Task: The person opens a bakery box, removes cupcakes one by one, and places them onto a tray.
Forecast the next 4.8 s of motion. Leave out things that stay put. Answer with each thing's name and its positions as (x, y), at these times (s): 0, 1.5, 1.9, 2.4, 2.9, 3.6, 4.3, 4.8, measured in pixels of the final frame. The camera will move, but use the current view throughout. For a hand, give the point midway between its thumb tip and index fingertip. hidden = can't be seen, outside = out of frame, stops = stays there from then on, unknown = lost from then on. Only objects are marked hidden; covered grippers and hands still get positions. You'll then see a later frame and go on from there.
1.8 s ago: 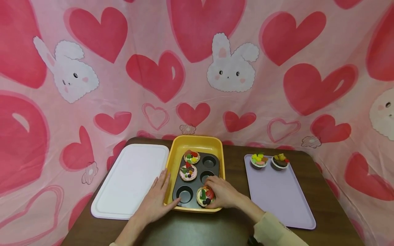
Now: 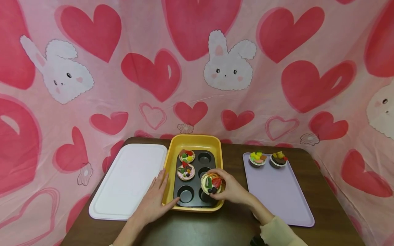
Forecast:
cream cupcake with strawberry and dark berries: (212, 184) (220, 179) (234, 177) (249, 177) (266, 174) (280, 177) stops
right hand: (208, 186) (222, 180) (235, 180) (252, 179) (270, 177) (283, 179) stops

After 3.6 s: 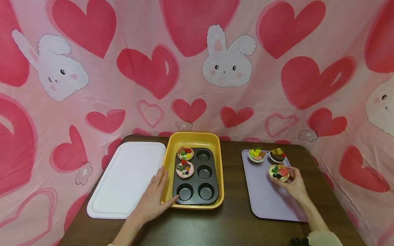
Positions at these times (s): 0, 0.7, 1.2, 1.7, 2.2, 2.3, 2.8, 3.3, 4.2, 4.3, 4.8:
right hand: (282, 176) (281, 176) (282, 177) (281, 173) (251, 160) (245, 159) (213, 155) (193, 151) (184, 153) stops

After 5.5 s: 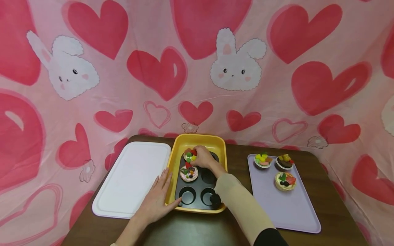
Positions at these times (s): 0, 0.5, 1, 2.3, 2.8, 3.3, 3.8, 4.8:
cupcake with yellow, green and red fruit: (190, 155) (192, 151) (195, 152) (224, 155) (244, 166) (258, 176) (260, 178) (261, 178)
right hand: (190, 159) (191, 154) (194, 153) (226, 154) (247, 168) (260, 178) (263, 181) (264, 181)

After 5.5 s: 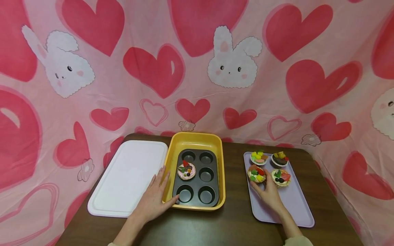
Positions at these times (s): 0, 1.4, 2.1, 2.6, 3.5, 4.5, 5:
pink frosted cupcake with berries: (187, 171) (187, 171) (187, 171) (185, 171) (187, 172) (194, 162) (206, 163)
right hand: (259, 177) (226, 169) (195, 171) (184, 172) (184, 174) (191, 164) (206, 165)

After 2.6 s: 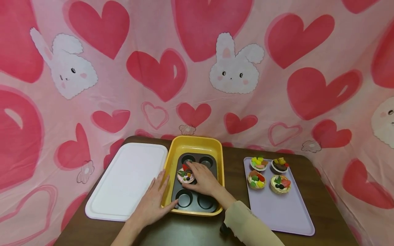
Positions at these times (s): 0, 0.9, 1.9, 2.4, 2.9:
pink frosted cupcake with berries: (185, 175) (187, 176) (194, 165) (206, 167) (235, 179)
right hand: (183, 175) (184, 177) (191, 168) (206, 169) (235, 180)

